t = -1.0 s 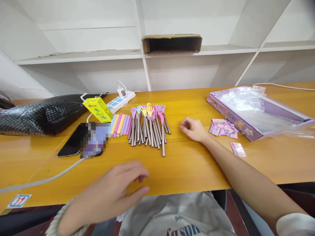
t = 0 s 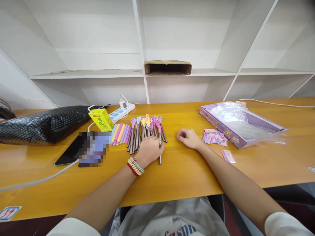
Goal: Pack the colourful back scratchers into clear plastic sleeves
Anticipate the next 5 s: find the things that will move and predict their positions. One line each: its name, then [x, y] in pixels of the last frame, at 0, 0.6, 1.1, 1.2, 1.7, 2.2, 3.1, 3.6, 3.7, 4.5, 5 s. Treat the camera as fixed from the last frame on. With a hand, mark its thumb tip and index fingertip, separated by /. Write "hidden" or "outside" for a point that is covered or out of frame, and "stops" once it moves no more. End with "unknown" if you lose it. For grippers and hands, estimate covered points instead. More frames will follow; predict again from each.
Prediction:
pink telescopic back scratcher: [160, 142] [160, 141] [164, 139] [167, 138] [168, 135] [164, 128] [165, 115] [165, 115] [166, 115] [167, 131] [176, 127]
left hand: [162, 143]/[158, 145] [162, 142]/[157, 146] [164, 141]/[160, 146] [166, 143]/[162, 146] [162, 140]/[158, 139] [151, 131]/[149, 132] [104, 117]/[106, 114] [110, 117]/[110, 114] [112, 117]/[110, 114] [160, 134]/[158, 133] [164, 137]/[164, 128]
right hand: [179, 137]/[179, 138] [178, 138]/[178, 139] [176, 137]/[177, 137] [176, 134]/[176, 135] [182, 126]/[180, 130] [180, 125]/[182, 124] [259, 112]/[255, 111] [253, 113]/[241, 112] [253, 114]/[239, 112] [183, 123]/[182, 133] [175, 136]/[169, 128]

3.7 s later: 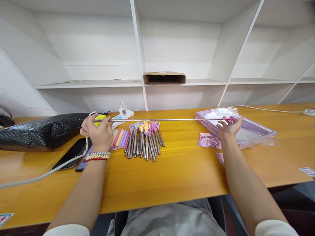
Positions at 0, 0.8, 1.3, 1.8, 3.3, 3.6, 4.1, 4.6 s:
pink telescopic back scratcher: [162, 120] [164, 135] [171, 131] [178, 129] [171, 134] stops
left hand: [111, 122]/[110, 120] [157, 138]/[155, 137] [160, 140]/[160, 132] [142, 142]/[139, 124] unknown
right hand: [243, 117]/[231, 117] [178, 127]/[178, 137] [170, 139]/[166, 132] [174, 130]/[172, 136] [167, 137]/[169, 144] stops

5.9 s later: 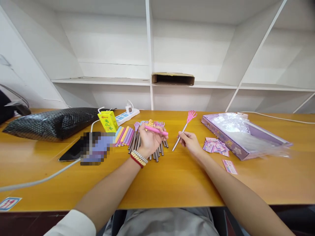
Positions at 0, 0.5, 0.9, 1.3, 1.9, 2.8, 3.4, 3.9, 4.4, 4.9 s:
pink telescopic back scratcher: [184, 130] [197, 127] [196, 130] [196, 132] [197, 132] [200, 132] [197, 134] [181, 124] [179, 131] [177, 138]
pink handle grip: [157, 130] [161, 133] [162, 134] [165, 129] [165, 130] [169, 133] [172, 137] [160, 127] [159, 131] [162, 135]
left hand: [143, 121]/[161, 131] [151, 125]/[160, 129] [147, 123]/[159, 127] [154, 125]/[158, 129] [155, 127]/[157, 131] [171, 135]/[170, 134] [174, 138]/[171, 140] [161, 129]/[160, 132] [161, 130]/[158, 135] [165, 136]/[162, 137]
right hand: [180, 131]/[179, 138] [191, 126]/[188, 128] [189, 129]/[186, 129] [192, 127]/[186, 128] [195, 127]/[189, 129] [197, 130]/[194, 129] [194, 132]/[190, 134] [199, 124]/[194, 123] [187, 133]/[185, 133] [181, 139]/[181, 142]

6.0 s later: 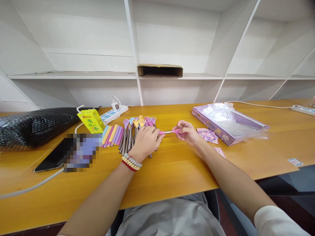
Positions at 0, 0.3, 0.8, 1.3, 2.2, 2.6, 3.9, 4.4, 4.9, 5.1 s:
pink telescopic back scratcher: [163, 133] [164, 135] [163, 144] [164, 147] [166, 120] [168, 116] [155, 118] [154, 119] [158, 119] [157, 120]
pink handle grip: [153, 134] [153, 143] [154, 158] [155, 162] [143, 125] [110, 119] [91, 122] [92, 122] stops
left hand: [163, 135]/[159, 134] [167, 138]/[166, 134] [167, 144]/[164, 144] [168, 145]/[162, 147] [147, 125]/[147, 129] [117, 120]/[119, 120] [91, 123]/[84, 122] unknown
right hand: [178, 132]/[180, 126] [176, 125]/[176, 125] [172, 130]/[172, 132] [171, 131]/[170, 137] [199, 109]/[195, 117] [238, 108]/[231, 114] [227, 114]/[222, 115] [235, 115]/[221, 111] [237, 116]/[225, 112] [230, 114]/[225, 111]

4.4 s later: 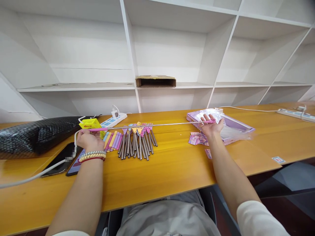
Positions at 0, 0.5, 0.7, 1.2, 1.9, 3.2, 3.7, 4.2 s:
pink telescopic back scratcher: [152, 125] [154, 125] [154, 126] [157, 124] [164, 130] [155, 120] [157, 125] [159, 125]
pink handle grip: [95, 129] [96, 129] [95, 131] [134, 125] [154, 132] [97, 122] [117, 126] [135, 129]
right hand: [223, 119]/[211, 116] [225, 120]/[214, 117] [218, 119]/[214, 116] [192, 116]/[186, 118] [177, 123]/[175, 125] [219, 111]/[215, 115] [225, 111]/[218, 114] [191, 117]/[188, 121]

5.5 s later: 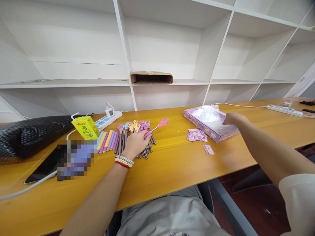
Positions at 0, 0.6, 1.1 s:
pink telescopic back scratcher: [154, 129] [149, 124] [144, 123]
clear plastic sleeve: [227, 127] [197, 105] [175, 138]
left hand: [150, 135]/[147, 136] [149, 132]/[146, 137] [145, 131]/[143, 133]
right hand: [224, 111]/[230, 112] [196, 106]/[196, 102] [172, 134]/[175, 137]

